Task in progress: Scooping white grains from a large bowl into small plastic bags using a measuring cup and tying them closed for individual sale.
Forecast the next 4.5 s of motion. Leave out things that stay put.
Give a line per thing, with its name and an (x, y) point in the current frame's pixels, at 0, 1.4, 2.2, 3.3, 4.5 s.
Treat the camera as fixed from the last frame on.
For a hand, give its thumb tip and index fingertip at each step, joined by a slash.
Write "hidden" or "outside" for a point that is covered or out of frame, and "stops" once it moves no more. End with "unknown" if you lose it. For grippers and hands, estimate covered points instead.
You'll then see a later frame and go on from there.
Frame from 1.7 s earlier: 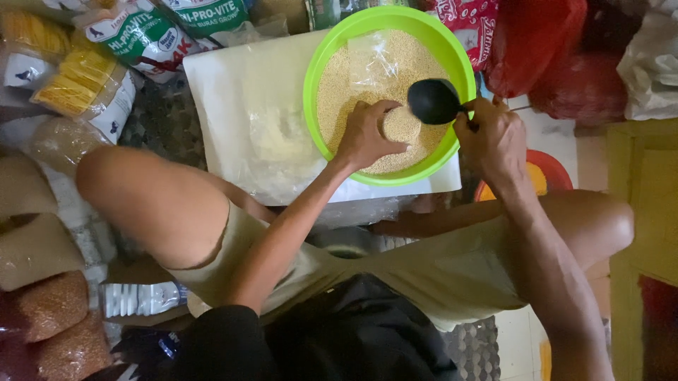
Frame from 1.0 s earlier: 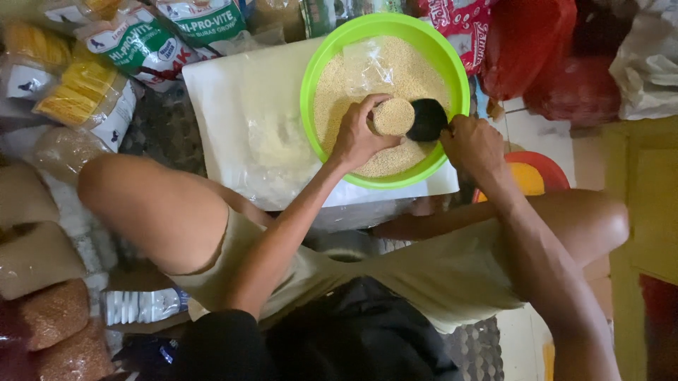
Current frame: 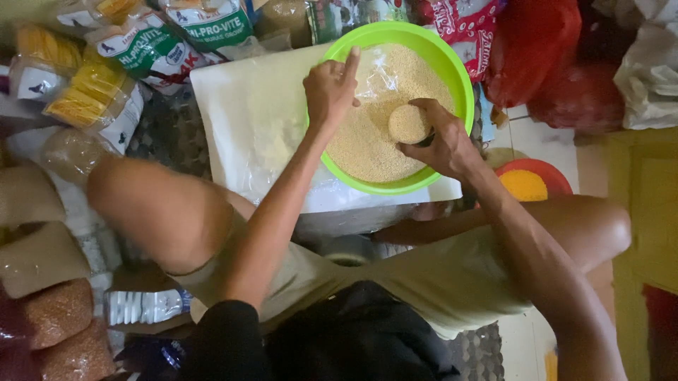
black plastic scoop: (427, 139) (427, 139) (427, 139) (427, 139) (431, 122)
clear measuring cup: (409, 124) (403, 127) (404, 120) (409, 76) (386, 125)
small clear plastic bag: (375, 74) (387, 99) (382, 105) (381, 90) (367, 81)
left hand: (357, 56)/(347, 89) (391, 121)/(388, 115) (384, 119)/(379, 117) (372, 88)/(376, 91) (380, 123)/(379, 121)
right hand: (403, 148)/(413, 104) (391, 145)/(417, 91) (389, 137)/(410, 101) (396, 85)/(405, 71) (424, 126)/(451, 124)

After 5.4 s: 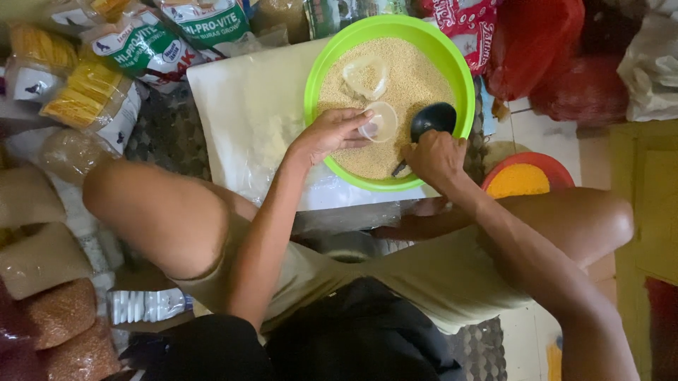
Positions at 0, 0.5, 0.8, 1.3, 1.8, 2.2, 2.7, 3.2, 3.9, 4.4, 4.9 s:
black plastic scoop: (433, 122) (436, 115) (438, 114) (439, 108) (435, 110) (421, 103) (437, 112) (425, 113) (420, 110) (442, 109) (420, 115)
clear measuring cup: (378, 122) (380, 120) (380, 120) (381, 120) (383, 121) (383, 120) (385, 115) (401, 124) (392, 125) (392, 117) (402, 126)
left hand: (370, 116)/(370, 118) (370, 111)/(371, 117) (370, 109)/(372, 115) (371, 109)/(372, 116) (370, 111)/(372, 117) (371, 117)/(372, 117) (378, 118)/(374, 113) (394, 125)/(388, 120) (383, 126)/(381, 120) (384, 118)/(378, 113) (395, 129)/(390, 115)
right hand: (405, 148)/(425, 151) (411, 150)/(430, 152) (420, 146)/(426, 144) (445, 133)/(440, 125) (447, 127)/(459, 114) (434, 120)/(444, 125) (465, 122)/(462, 122) (455, 129)/(452, 122) (438, 122)/(440, 126) (476, 120)/(470, 120) (447, 129)/(448, 124)

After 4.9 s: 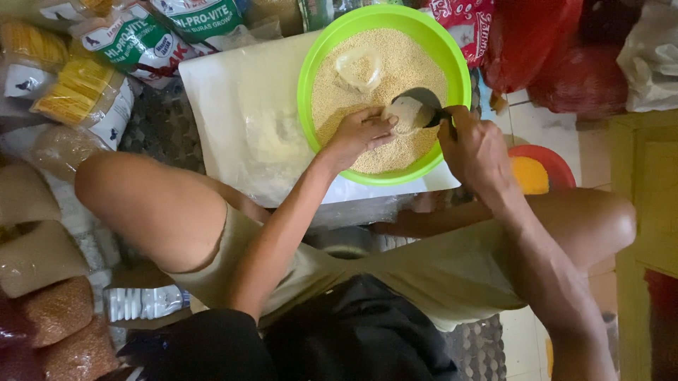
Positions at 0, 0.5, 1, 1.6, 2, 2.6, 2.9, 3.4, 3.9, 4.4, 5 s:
black plastic scoop: (418, 108) (440, 90) (434, 99) (432, 92) (416, 103) (431, 106) (429, 99) stops
clear measuring cup: (400, 120) (404, 117) (402, 114) (403, 119) (400, 118) (400, 111) (403, 116) (406, 114) (397, 125) (380, 122) (384, 109)
small clear plastic bag: (359, 69) (359, 69) (359, 69) (359, 69) (359, 69) (359, 69) (359, 69) (357, 69) (368, 94) (368, 90) (358, 87)
left hand: (393, 123)/(388, 109) (394, 120)/(387, 110) (393, 120)/(385, 111) (394, 124)/(386, 112) (391, 118)/(385, 107) (390, 114)/(389, 108) (388, 111)/(393, 113) (352, 66)/(329, 34) (365, 86)/(366, 78) (370, 97)/(371, 88) (370, 100)/(369, 92)
right hand: (447, 123)/(447, 117) (472, 112)/(469, 100) (463, 114)/(459, 108) (457, 111)/(458, 102) (447, 120)/(444, 114) (439, 126)/(455, 120) (401, 150)/(410, 86) (398, 141)/(406, 93) (387, 145)/(400, 100) (371, 141)/(398, 78) (364, 123)/(391, 93)

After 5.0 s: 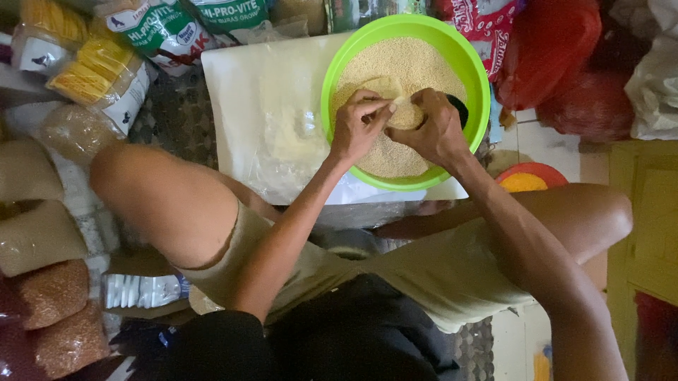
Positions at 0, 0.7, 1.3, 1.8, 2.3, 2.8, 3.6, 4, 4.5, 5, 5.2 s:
black plastic scoop: (457, 111) (457, 111) (457, 111) (457, 111) (457, 111) (442, 115) (438, 110) (463, 103) (441, 113) stops
clear measuring cup: (406, 116) (402, 107) (399, 84) (431, 75) (432, 96) (412, 141) (416, 145) (417, 129) stops
left hand: (392, 107)/(391, 99) (386, 93)/(386, 88) (379, 80)/(383, 74) (376, 75)/(379, 69) (416, 103)/(425, 110) (406, 145)/(402, 134) (409, 148)/(403, 141) (412, 132)/(406, 128) (415, 127)/(410, 123) (409, 137)/(405, 126) (409, 137)/(404, 127)
right hand: (385, 129)/(413, 102) (384, 116)/(409, 83) (390, 87)/(410, 42) (417, 90)/(431, 49) (416, 132)/(448, 65) (447, 148)/(461, 143) (461, 125)/(462, 120) (493, 121)/(487, 115) (469, 130)/(462, 122) (457, 127)/(454, 119) (468, 129)/(469, 124)

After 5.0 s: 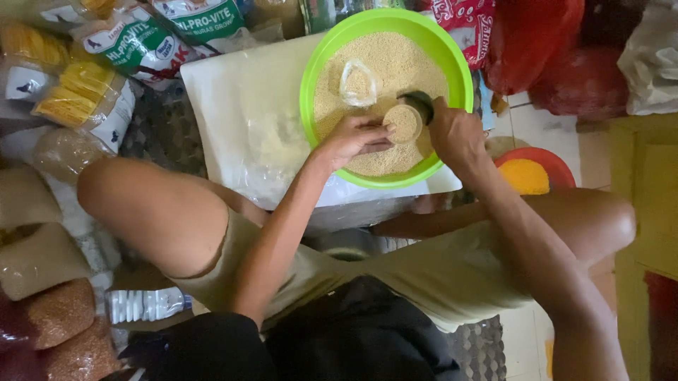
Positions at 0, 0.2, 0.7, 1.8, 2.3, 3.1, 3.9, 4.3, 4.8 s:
black plastic scoop: (418, 106) (424, 107) (427, 100) (440, 98) (433, 93) (435, 98) (413, 98) stops
left hand: (391, 132)/(387, 121) (390, 133)/(386, 122) (395, 124)/(384, 115) (395, 127)/(384, 115) (395, 126)/(386, 118) (394, 123)/(387, 112) (392, 114)/(385, 125) (362, 86)/(359, 97) (366, 86)/(365, 73)
right hand: (440, 118)/(436, 110) (452, 119)/(453, 113) (458, 121)/(457, 112) (470, 115)/(468, 110) (463, 113)/(464, 101) (455, 113)/(460, 103) (400, 141)/(409, 97) stops

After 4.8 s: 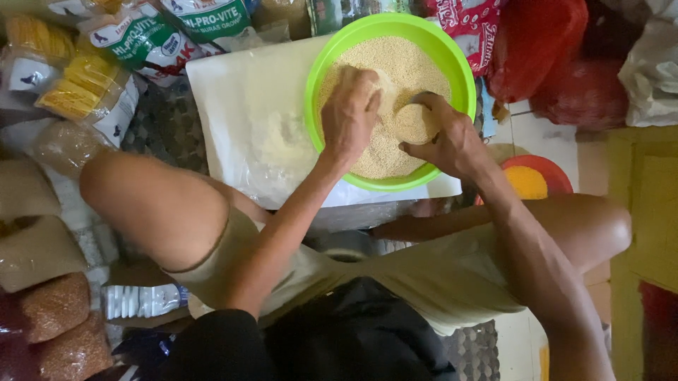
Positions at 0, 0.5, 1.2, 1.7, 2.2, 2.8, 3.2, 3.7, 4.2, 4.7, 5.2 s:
clear measuring cup: (415, 124) (386, 118) (386, 108) (384, 102) (383, 94) (385, 94) (424, 83) hidden hidden hidden hidden
small clear plastic bag: (373, 83) (368, 88) (362, 88) (363, 90) (367, 94) (371, 98) (370, 99) (370, 98) (379, 91) (372, 88) (368, 98)
left hand: (375, 90)/(374, 78) (363, 96)/(361, 90) (372, 101)/(373, 94) (366, 97)/(367, 89) (364, 96)/(365, 87) (362, 94)/(364, 84) (359, 89)/(361, 81) (361, 86)/(362, 80) (362, 83)/(362, 67) (355, 81)/(355, 66) (398, 121)/(390, 84)
right hand: (404, 145)/(418, 103) (381, 134)/(392, 93) (371, 122)/(389, 87) (376, 115)/(382, 80) (383, 100)/(386, 101) (387, 73)/(391, 79) (415, 88)/(431, 70) (383, 96)/(380, 92) (401, 86)/(410, 91) (381, 136)/(384, 48) (368, 90)/(370, 102)

